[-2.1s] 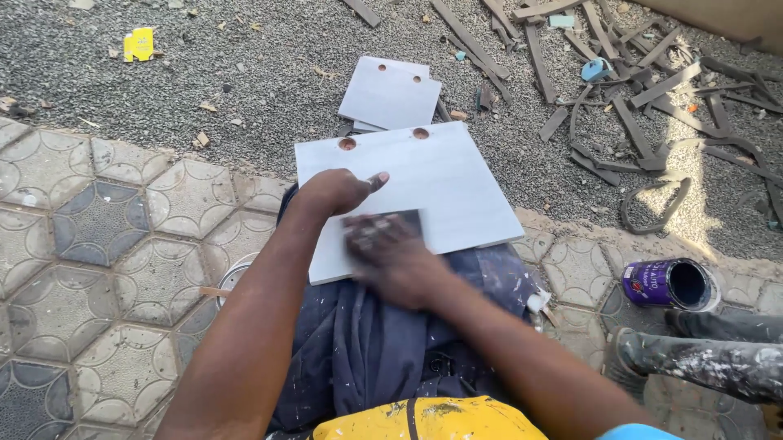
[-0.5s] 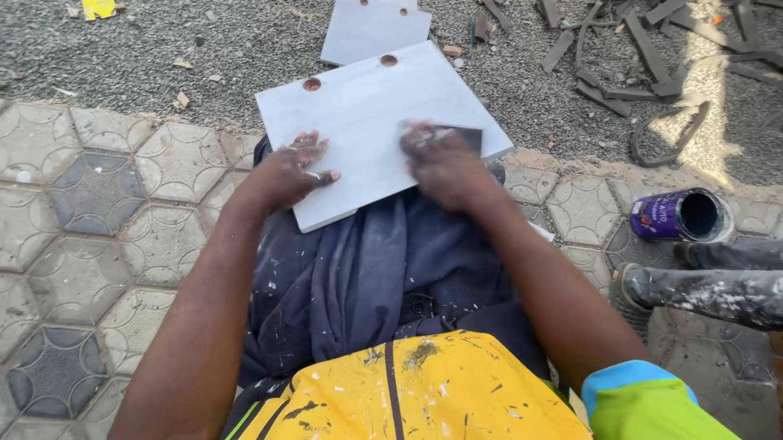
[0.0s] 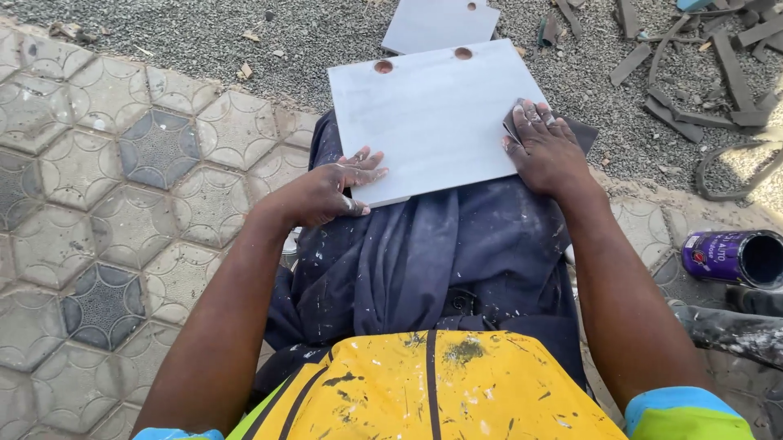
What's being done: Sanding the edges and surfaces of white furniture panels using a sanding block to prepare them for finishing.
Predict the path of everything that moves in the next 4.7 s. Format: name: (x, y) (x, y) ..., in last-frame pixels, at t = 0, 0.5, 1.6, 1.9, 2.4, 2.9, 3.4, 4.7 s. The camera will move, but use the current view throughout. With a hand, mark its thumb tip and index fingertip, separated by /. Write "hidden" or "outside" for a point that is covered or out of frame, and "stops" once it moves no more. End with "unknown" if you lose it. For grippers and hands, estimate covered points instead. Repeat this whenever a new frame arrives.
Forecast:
large white cabinet panel: (438, 120) (450, 122) (414, 113) (407, 105) (418, 107) (421, 114) (442, 129) (442, 126)
dark folded sandpaper: (553, 132) (381, 181) (389, 145) (366, 130) (390, 139) (421, 122) (451, 123) (538, 133)
left hand: (369, 211)/(383, 170) (362, 130)/(363, 113) (379, 211)/(374, 215) (382, 207)/(377, 213) (383, 203)/(379, 215) (371, 183)/(367, 180) (368, 132)/(326, 126) (436, 175)/(445, 143)
right hand: (506, 139)/(520, 114) (342, 216)/(333, 178) (364, 176)/(350, 153) (345, 138)/(334, 146) (369, 161)/(355, 163) (430, 147)/(394, 126) (444, 146)/(427, 111) (500, 151)/(509, 118)

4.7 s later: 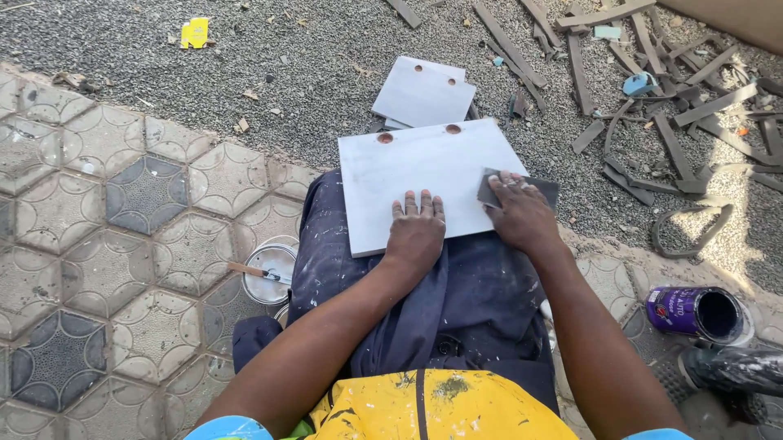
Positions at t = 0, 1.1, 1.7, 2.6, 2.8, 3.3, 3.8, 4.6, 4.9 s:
large white cabinet panel: (434, 183) (396, 163) (426, 125) (411, 203) (412, 212) (418, 197) (410, 216) (420, 226) (418, 229)
dark folded sandpaper: (519, 192) (506, 165) (532, 188) (540, 223) (526, 223) (512, 210) (483, 219) (462, 181) (449, 175)
left hand: (429, 226)/(437, 198) (408, 136)/(419, 132) (489, 9)/outside (507, 188)/(494, 155) (488, 222)/(496, 186) (471, 236)/(446, 189) (414, 267)/(447, 232) (417, 234)/(354, 191) (410, 235)/(368, 206)
right hand: (486, 207)/(493, 178) (484, 171)/(479, 154) (510, 192)/(509, 173) (535, 214)/(530, 231) (531, 222)/(527, 232) (517, 225)/(511, 213) (466, 250)/(465, 206) (425, 180)/(433, 183) (413, 169)/(424, 154)

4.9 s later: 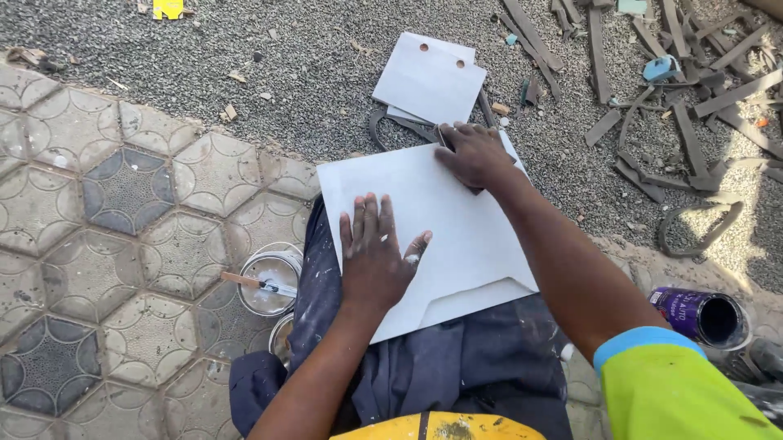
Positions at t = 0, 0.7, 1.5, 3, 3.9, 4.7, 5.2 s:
large white cabinet panel: (440, 230) (454, 229) (439, 235) (422, 226) (455, 223) (465, 232) (477, 228)
dark folded sandpaper: (471, 156) (386, 174) (518, 168) (481, 166) (447, 171) (433, 229) (453, 225)
left hand: (432, 237)/(384, 199) (389, 200)/(333, 165) (370, 206)/(329, 183) (361, 202)/(304, 180) (388, 201)/(321, 171) (390, 219)/(367, 206) (399, 133)/(396, 146)
right hand: (432, 149)/(444, 129) (326, 190)/(322, 157) (490, 158)/(512, 139) (433, 160)/(447, 152) (404, 157)/(416, 156) (372, 227)/(376, 208) (402, 227)/(411, 215)

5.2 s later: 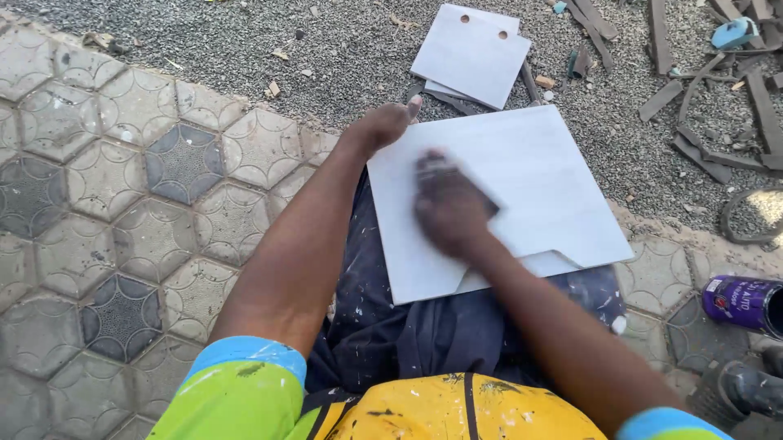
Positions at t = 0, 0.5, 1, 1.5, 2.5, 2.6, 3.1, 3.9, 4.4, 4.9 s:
large white cabinet panel: (492, 202) (480, 199) (461, 210) (460, 227) (490, 198) (480, 188) (481, 190) (489, 185) (474, 181) (483, 174)
dark folded sandpaper: (465, 196) (422, 215) (558, 180) (589, 172) (441, 215) (560, 188) (473, 226) (425, 231) (492, 219) (493, 219)
left hand: (412, 103)/(410, 118) (417, 110)/(399, 119) (395, 114)/(383, 129) (457, 193)/(426, 149) (436, 127)/(395, 123) (430, 137)/(386, 123) (440, 156)/(394, 120) (441, 164)/(407, 122) (433, 162)/(419, 126) (440, 154)/(430, 121)
right hand: (413, 196)/(423, 186) (365, 232)/(371, 211) (510, 161)/(523, 156) (555, 134)/(568, 134) (382, 233)/(387, 211) (511, 188)/(517, 180) (418, 243)/(415, 220) (363, 251)/(362, 216) (444, 227)/(443, 215) (452, 255)/(434, 224)

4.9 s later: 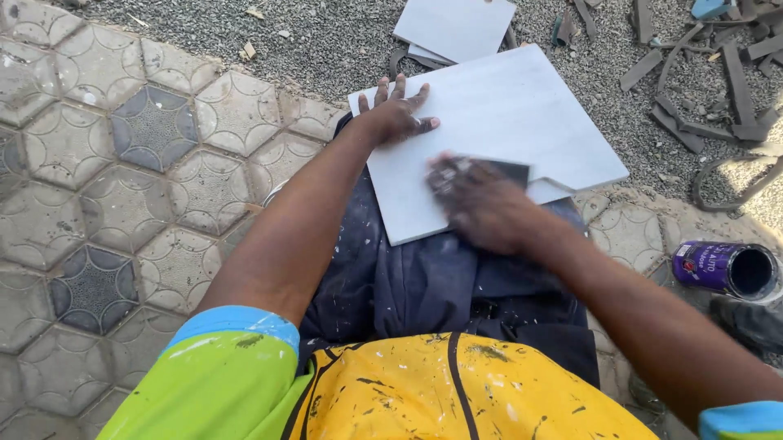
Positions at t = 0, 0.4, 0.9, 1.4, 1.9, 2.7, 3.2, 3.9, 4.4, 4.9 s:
large white cabinet panel: (480, 141) (478, 131) (466, 115) (440, 92) (440, 104) (462, 145) (451, 149) (455, 144) (457, 138) (462, 139)
dark folded sandpaper: (492, 177) (567, 138) (546, 122) (538, 185) (534, 170) (559, 181) (555, 187) (556, 168) (553, 172) (506, 222)
left hand: (437, 119)/(427, 87) (432, 164)/(427, 125) (432, 234)/(445, 171) (467, 183)/(474, 147) (484, 173)/(477, 143) (468, 262)/(460, 243) (510, 194)/(509, 159) (505, 199)/(521, 154) (508, 191)/(523, 151) (510, 172)/(523, 151)
right hand: (451, 215)/(433, 185) (512, 150)/(514, 119) (492, 128)/(491, 98) (488, 206)/(489, 175) (506, 194)/(505, 147) (572, 199)/(551, 183) (566, 201)/(555, 175) (573, 179)/(556, 170) (561, 186)/(556, 171) (519, 231)/(504, 218)

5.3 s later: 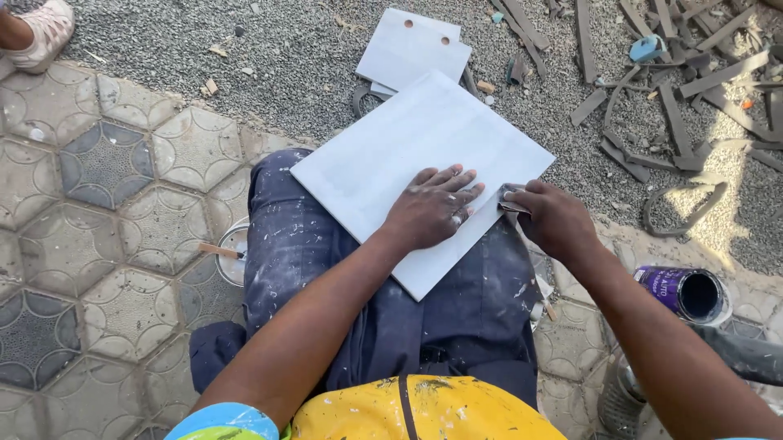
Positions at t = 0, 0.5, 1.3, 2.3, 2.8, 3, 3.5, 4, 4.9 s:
dark folded sandpaper: (514, 199) (507, 206) (502, 209) (526, 222) (536, 225) (528, 211) (509, 245) (528, 213) (491, 265)
left hand: (469, 207)/(480, 188) (474, 213)/(479, 187) (477, 211)/(483, 183) (480, 220)/(488, 180) (488, 217)/(489, 181) (488, 212)/(485, 176) (483, 201)/(481, 175) (479, 201)/(477, 175) (489, 195)/(476, 167)
right hand: (523, 217)/(510, 201) (514, 222)/(499, 207) (514, 217)/(497, 210) (511, 207)/(526, 192) (509, 209)/(524, 219) (507, 196)/(523, 197) (479, 233)/(492, 239) (508, 194)/(520, 201) (475, 236)/(487, 233)

